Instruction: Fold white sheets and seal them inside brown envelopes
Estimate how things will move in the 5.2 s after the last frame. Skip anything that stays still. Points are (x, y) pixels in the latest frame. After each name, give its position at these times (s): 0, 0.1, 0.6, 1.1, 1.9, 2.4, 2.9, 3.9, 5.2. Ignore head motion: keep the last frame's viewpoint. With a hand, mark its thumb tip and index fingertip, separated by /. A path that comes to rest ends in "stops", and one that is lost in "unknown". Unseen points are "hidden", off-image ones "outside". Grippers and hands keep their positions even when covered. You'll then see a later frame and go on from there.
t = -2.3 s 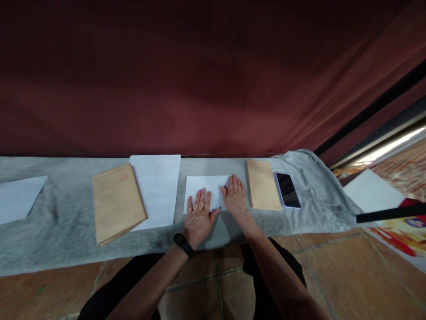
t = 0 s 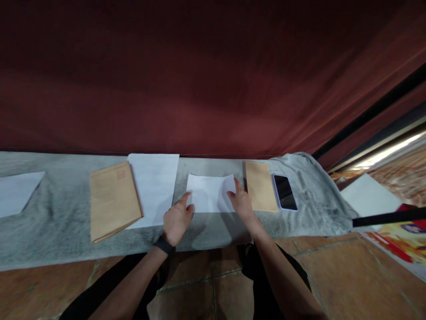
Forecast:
left hand: (190, 206)/(188, 194) (190, 206)/(188, 196) (207, 207)/(210, 193) (190, 198)/(190, 184) (217, 205)/(213, 190) (208, 201)/(201, 187) (208, 193)/(207, 181) (203, 191)/(198, 179) (209, 195)/(207, 183)
right hand: (230, 193)/(235, 180) (230, 193)/(235, 180) (213, 198)/(212, 185) (212, 203)/(214, 190) (214, 206)/(212, 191) (220, 199)/(224, 186) (216, 189)/(217, 179) (216, 189)/(222, 179) (213, 193)/(214, 183)

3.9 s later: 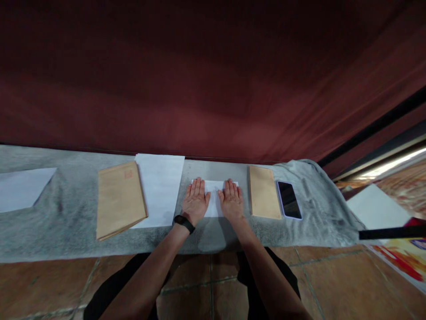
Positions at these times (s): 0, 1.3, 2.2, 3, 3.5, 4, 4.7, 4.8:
left hand: (207, 194)/(203, 182) (213, 198)/(211, 186) (215, 214)/(216, 200) (219, 236)/(218, 217) (220, 240)/(217, 217) (214, 217)/(211, 201) (218, 198)/(217, 186) (217, 196)/(215, 184)
right hand: (220, 192)/(226, 182) (217, 197)/(218, 186) (214, 199)/(214, 188) (204, 209)/(197, 202) (208, 195)/(209, 184) (214, 198)/(221, 185) (224, 202)/(233, 189) (223, 202)/(233, 189)

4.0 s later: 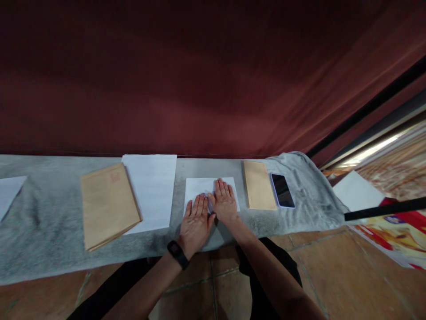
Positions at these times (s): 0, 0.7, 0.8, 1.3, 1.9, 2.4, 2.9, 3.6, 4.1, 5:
left hand: (212, 215)/(208, 199) (215, 195)/(212, 183) (213, 194)/(210, 182) (201, 191)/(195, 180) (209, 205)/(210, 191) (198, 199)/(191, 187) (192, 197)/(188, 188) (200, 209)/(197, 204) (194, 211)/(193, 204) unknown
right hand: (211, 195)/(217, 182) (220, 198)/(228, 185) (220, 199)/(229, 185) (223, 200)/(232, 186) (215, 207)/(214, 194) (225, 201)/(229, 188) (229, 197)/(232, 185) (222, 198)/(217, 187) (216, 201)/(212, 190) (219, 197)/(225, 184)

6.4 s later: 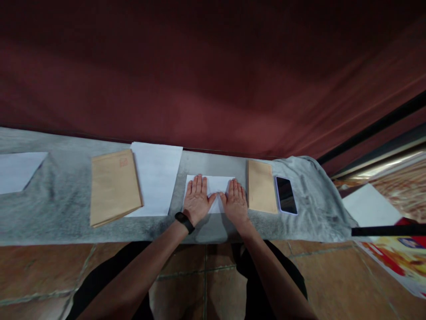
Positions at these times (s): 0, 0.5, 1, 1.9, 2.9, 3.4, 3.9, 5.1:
left hand: (214, 194)/(204, 179) (209, 194)/(207, 179) (201, 190)/(195, 177) (197, 183)/(197, 175) (195, 196)/(189, 192) (191, 190)/(192, 184) (202, 195)/(206, 188) (194, 196)/(193, 193)
right hand: (222, 194)/(231, 181) (213, 194)/(214, 181) (214, 191)/(220, 179) (203, 217)/(202, 202) (225, 204)/(213, 191) (220, 211)/(209, 198) (225, 212)/(210, 201) (228, 194)/(234, 177)

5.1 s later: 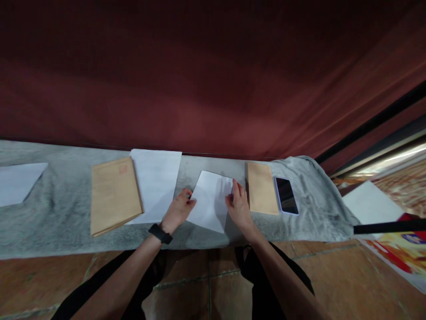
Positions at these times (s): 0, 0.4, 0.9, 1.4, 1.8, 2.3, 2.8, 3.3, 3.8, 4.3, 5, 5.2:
folded white paper sheet: (211, 201) (213, 200) (212, 201) (212, 201) (212, 200) (211, 200) (214, 192) stops
left hand: (195, 201)/(194, 197) (204, 202)/(203, 192) (206, 208)/(198, 190) (208, 213)/(209, 196) (207, 229)/(213, 210) (189, 222)/(207, 213) (200, 200)/(199, 197) (198, 198)/(197, 183) (198, 198)/(192, 180) (198, 198)/(196, 184) (199, 200)/(205, 190) (216, 210)/(220, 197)
right hand: (228, 197)/(234, 180) (207, 215)/(208, 199) (217, 212)/(224, 195) (221, 211)/(222, 196) (222, 213)/(219, 199) (233, 214)/(221, 201) (230, 206)/(221, 200) (230, 201)/(228, 201) (232, 201)/(233, 190) (232, 200)/(232, 189) (231, 201)/(229, 193) (230, 202)/(227, 192)

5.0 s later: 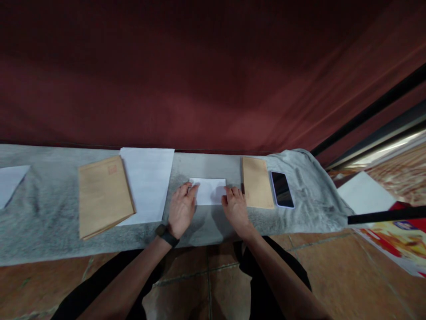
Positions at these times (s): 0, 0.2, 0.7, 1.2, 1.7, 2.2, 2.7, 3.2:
left hand: (194, 198)/(199, 187) (211, 207)/(214, 193) (213, 211)/(209, 193) (201, 212)/(202, 193) (199, 210)/(197, 191) (197, 206)/(196, 188) (216, 205)/(217, 191) (206, 196)/(199, 182)
right hand: (226, 197)/(225, 189) (225, 198)/(222, 189) (225, 202)/(222, 188) (199, 212)/(200, 194) (208, 211)/(215, 193) (213, 211)/(222, 194) (218, 211)/(219, 195) (217, 210)/(225, 195)

